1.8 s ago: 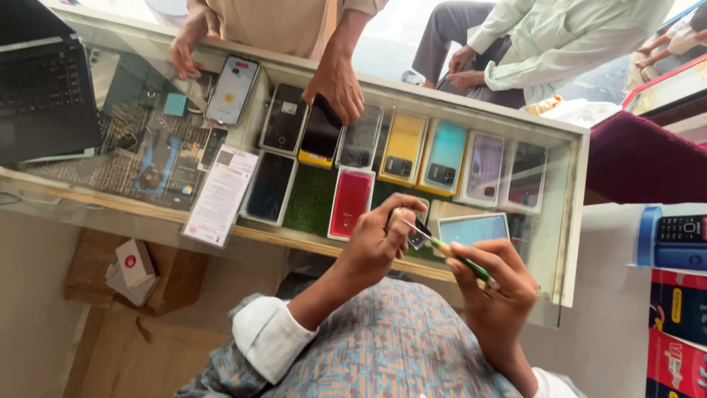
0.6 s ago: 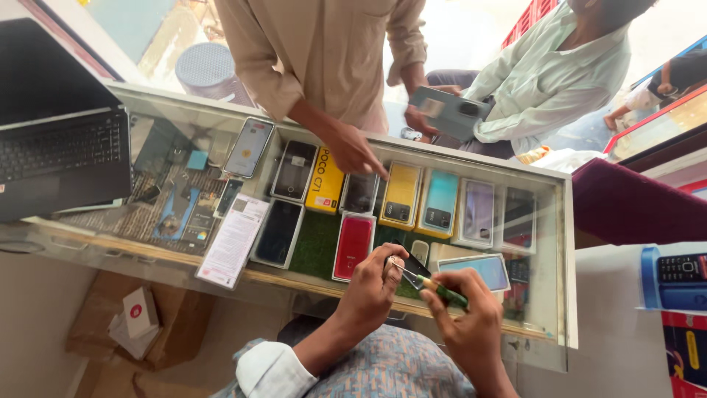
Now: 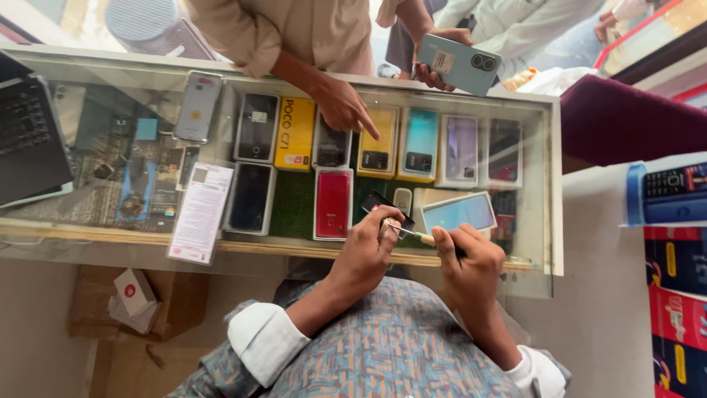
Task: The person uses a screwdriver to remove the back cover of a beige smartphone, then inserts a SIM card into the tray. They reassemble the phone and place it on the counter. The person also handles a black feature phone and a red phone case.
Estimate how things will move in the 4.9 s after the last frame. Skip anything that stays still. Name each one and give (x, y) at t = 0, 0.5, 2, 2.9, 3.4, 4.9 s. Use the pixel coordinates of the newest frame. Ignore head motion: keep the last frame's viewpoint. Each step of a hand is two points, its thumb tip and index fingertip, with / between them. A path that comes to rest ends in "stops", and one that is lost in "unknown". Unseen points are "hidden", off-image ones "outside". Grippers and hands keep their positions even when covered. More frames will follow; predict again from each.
beige feature phone: (389, 228) (399, 230) (344, 261) (378, 239) (365, 258) (347, 225)
green-handled screwdriver: (431, 241) (439, 243) (456, 218) (444, 215) stops
flat black battery with red label: (383, 210) (383, 210) (383, 210) (383, 210) (383, 210) (406, 206)
left hand: (393, 224)/(397, 214) (406, 227)/(408, 222) (336, 221)/(358, 237) (376, 251)/(373, 233) (373, 237)/(384, 237) (337, 198)/(316, 176)
right hand: (436, 226)/(441, 237) (442, 233)/(445, 240) (456, 220)/(460, 197) (412, 229)/(396, 228) (387, 239)/(381, 228) (393, 217)/(417, 189)

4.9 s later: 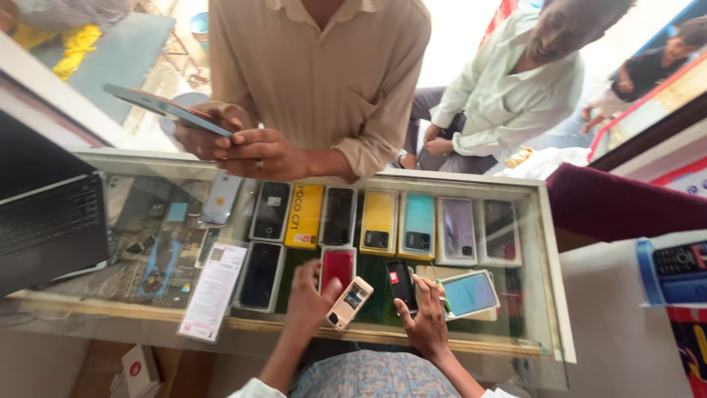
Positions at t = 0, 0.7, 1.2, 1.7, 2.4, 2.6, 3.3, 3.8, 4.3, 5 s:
beige feature phone: (349, 303) (347, 305) (342, 322) (366, 322) (382, 330) (371, 325) (358, 319) (368, 310) (379, 306) (381, 305)
green-handled screwdriver: (443, 296) (441, 291) (433, 284) (433, 284) (433, 284) (433, 282) (427, 312) (418, 313) (425, 314) (425, 312)
left hand: (340, 276)/(321, 255) (364, 306)/(357, 277) (313, 284)/(352, 284) (343, 280)/(383, 286) (362, 285)/(400, 295) (351, 282)/(392, 294) (336, 283)/(375, 288) (356, 295)/(386, 292) (374, 301)/(392, 298) (382, 300)/(396, 301)
right hand: (393, 295)/(415, 268) (449, 294)/(452, 291) (406, 300)/(407, 296) (408, 291)/(410, 290) (407, 303)/(406, 295) (434, 285)/(438, 280) (424, 320)/(428, 305) (420, 318)/(420, 307) (424, 309)/(429, 306) (428, 311)/(433, 308)

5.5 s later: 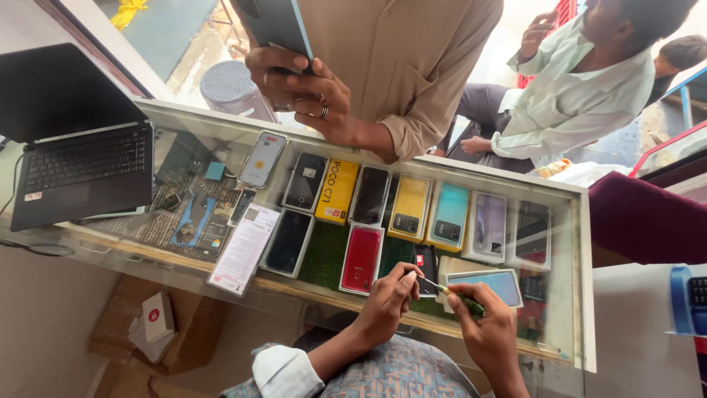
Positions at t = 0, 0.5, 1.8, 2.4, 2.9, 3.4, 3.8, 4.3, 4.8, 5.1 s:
beige feature phone: (408, 281) (403, 284) (366, 309) (391, 308) (496, 346) (538, 372) (517, 364) (466, 289) (435, 282) (413, 274)
green-handled screwdriver: (450, 293) (447, 295) (434, 290) (457, 286) (562, 305) (592, 323) (576, 317) (527, 322) (481, 305) (449, 291)
left hand: (410, 274)/(421, 279) (405, 278)/(416, 284) (343, 263)/(379, 272) (390, 266)/(411, 273) (507, 340)/(521, 290) (549, 371)/(552, 302) (535, 362)/(542, 296) (483, 279)/(490, 280) (448, 274)/(448, 273) (424, 266)/(425, 265)
right hand: (452, 293)/(453, 287) (444, 292)/(447, 288) (426, 290)/(432, 287) (440, 284)/(443, 286) (540, 312)/(531, 313) (557, 331)/(549, 333) (536, 328)/(527, 322) (518, 322)/(525, 311) (478, 313)/(484, 306) (451, 290)/(458, 291)

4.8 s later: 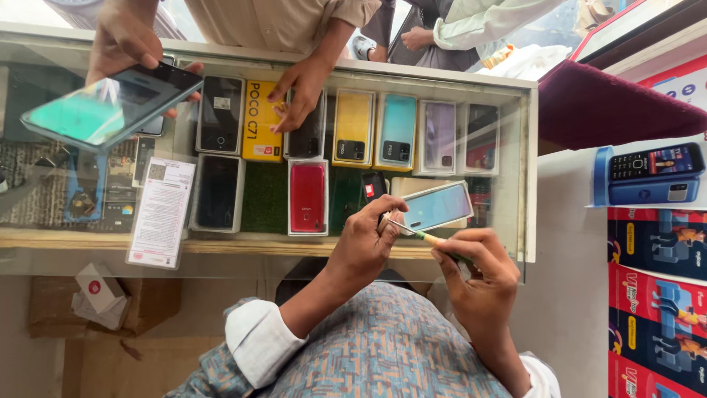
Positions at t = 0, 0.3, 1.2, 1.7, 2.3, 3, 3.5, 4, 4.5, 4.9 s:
beige feature phone: (389, 223) (365, 219) (374, 197) (375, 200) (374, 207) (323, 229) (339, 250) (365, 227) (376, 213) (374, 206)
green-handled screwdriver: (440, 243) (406, 235) (412, 217) (409, 216) (408, 223) (438, 218) (386, 223) (416, 206) stops
left hand: (403, 213)/(402, 210) (375, 209)/(376, 205) (384, 190)/(385, 191) (384, 192)/(385, 195) (382, 201)/(383, 204) (296, 202)/(334, 194) (295, 232)/(348, 226) (328, 204)/(371, 200) (354, 185)/(393, 195) (353, 170)/(395, 190)
right hand: (436, 249)/(442, 241) (407, 231)/(414, 230) (412, 219)/(419, 212) (410, 218)/(415, 213) (410, 221)/(409, 221) (418, 219)/(421, 220) (385, 223)/(384, 219) (400, 212)/(399, 217) (393, 208)/(393, 213) (393, 206)/(389, 209)

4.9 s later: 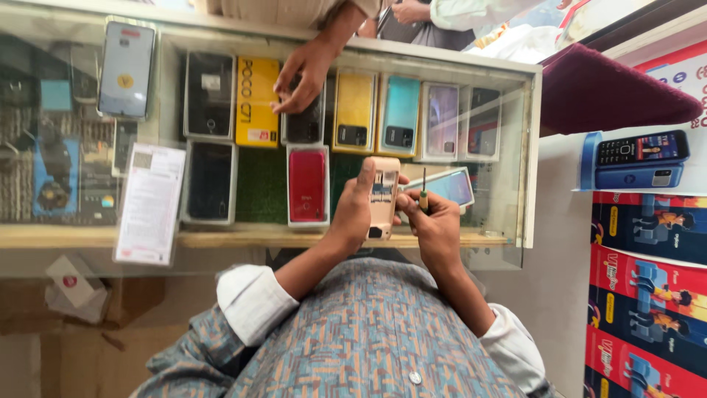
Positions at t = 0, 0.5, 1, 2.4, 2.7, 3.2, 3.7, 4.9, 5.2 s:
beige feature phone: (382, 197) (375, 194) (396, 202) (398, 205) (388, 196) (361, 189) (352, 183) (331, 194) (345, 194)
green-handled screwdriver: (423, 200) (441, 216) (458, 216) (454, 220) (437, 219) (396, 212) (395, 208) (398, 206) (380, 213)
left hand: (364, 160)/(404, 180) (358, 158)/(398, 173) (376, 170)/(412, 175) (392, 184)/(411, 186) (383, 183)/(399, 184) (355, 179)/(372, 181) (345, 172)/(364, 177) (320, 193)/(322, 179) (341, 209)/(354, 187)
right hand: (401, 197)/(396, 199) (439, 220)/(442, 207) (458, 217)/(455, 208) (448, 220)/(451, 212) (436, 219)/(438, 212) (399, 211)/(402, 210) (391, 204)/(396, 202) (389, 205)/(393, 200) (378, 210)/(375, 204)

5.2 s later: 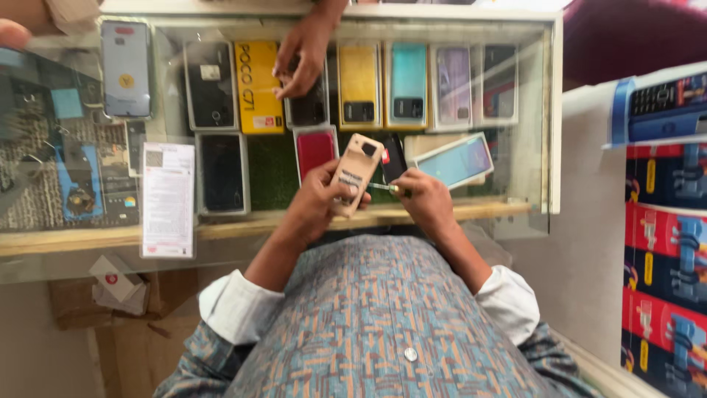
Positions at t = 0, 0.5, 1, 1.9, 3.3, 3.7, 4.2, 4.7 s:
beige feature phone: (356, 174) (360, 165) (383, 162) (369, 161) (373, 158) (360, 171) (355, 167) (352, 166)
green-handled screwdriver: (394, 189) (395, 180) (426, 158) (430, 156) (414, 186) (395, 190) (391, 187) (391, 185)
left hand: (353, 189)/(365, 165) (332, 138)/(381, 134) (358, 143)/(400, 138) (343, 134)/(391, 143) (364, 146)/(385, 159) (353, 153)/(370, 170) (348, 144)/(368, 164) (344, 141)/(367, 163)
right hand: (392, 186)/(388, 181) (388, 180)/(392, 171) (407, 160)/(401, 164) (437, 167)/(436, 147) (410, 185)/(416, 181) (388, 193)/(397, 188) (384, 190)/(392, 182) (384, 187)/(389, 176)

